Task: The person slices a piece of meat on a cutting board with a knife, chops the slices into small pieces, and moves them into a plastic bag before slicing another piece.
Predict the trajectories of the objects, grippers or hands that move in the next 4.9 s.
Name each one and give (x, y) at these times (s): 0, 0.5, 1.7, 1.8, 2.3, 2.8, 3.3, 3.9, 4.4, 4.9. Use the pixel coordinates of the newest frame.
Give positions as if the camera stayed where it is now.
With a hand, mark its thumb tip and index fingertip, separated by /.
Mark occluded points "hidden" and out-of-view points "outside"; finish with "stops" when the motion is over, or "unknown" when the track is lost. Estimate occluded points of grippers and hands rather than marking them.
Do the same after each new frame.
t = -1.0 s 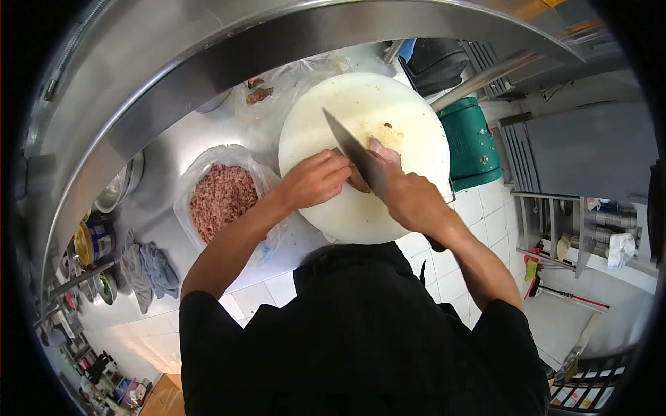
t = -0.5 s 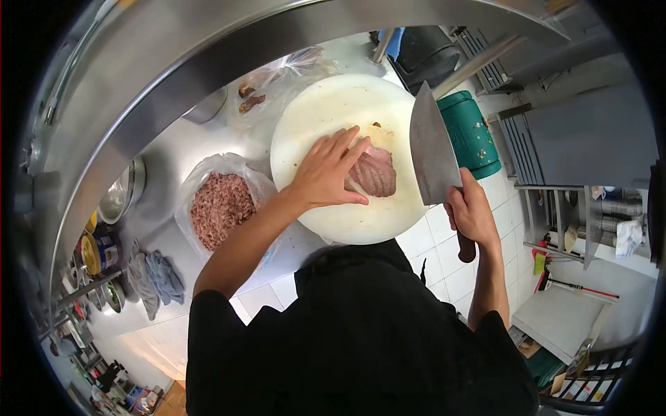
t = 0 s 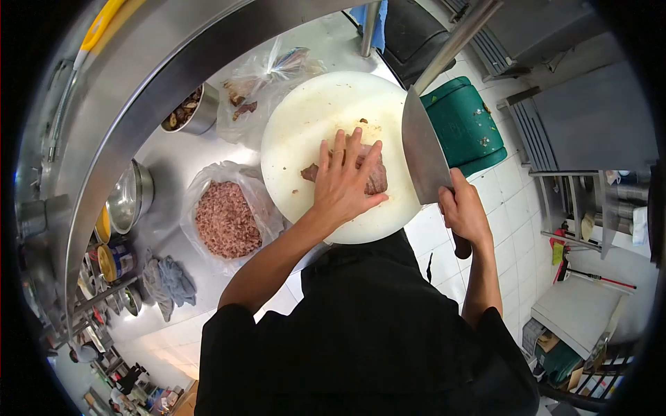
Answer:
large steel cleaver with dark handle: (431, 168) (431, 172) (345, 175) (338, 177) (333, 177) (336, 174) (351, 176) (331, 179) (328, 165) (342, 179)
pinkish-brown piece of meat: (354, 171) (349, 165) (343, 171) (342, 170) (348, 166) (347, 165) (347, 168) (345, 162) (346, 158) (349, 162)
left hand: (380, 193)/(375, 143) (376, 176)/(370, 144) (314, 191)/(320, 181) (315, 191)/(319, 180) (316, 188)/(322, 178) (314, 186)/(320, 175) (312, 185)/(321, 175) (311, 184)/(317, 175) (312, 182)/(318, 173) (312, 180)/(318, 169)
right hand: (442, 190)/(446, 186) (443, 194)/(447, 190) (380, 204)/(377, 189) (376, 208)/(371, 192) (366, 203)/(364, 185) (360, 194)/(358, 179) (372, 194)/(379, 184) (362, 206)/(364, 193) (342, 178)/(345, 165) (356, 200)/(363, 190)

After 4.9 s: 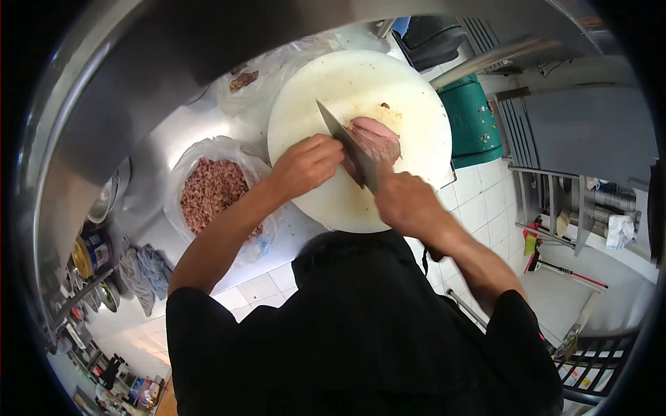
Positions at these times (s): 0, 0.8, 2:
large steel cleaver with dark handle: (366, 166) (361, 157) (361, 152)
right hand: (382, 190)/(387, 180) (382, 178)/(385, 167) (380, 169)/(382, 158)

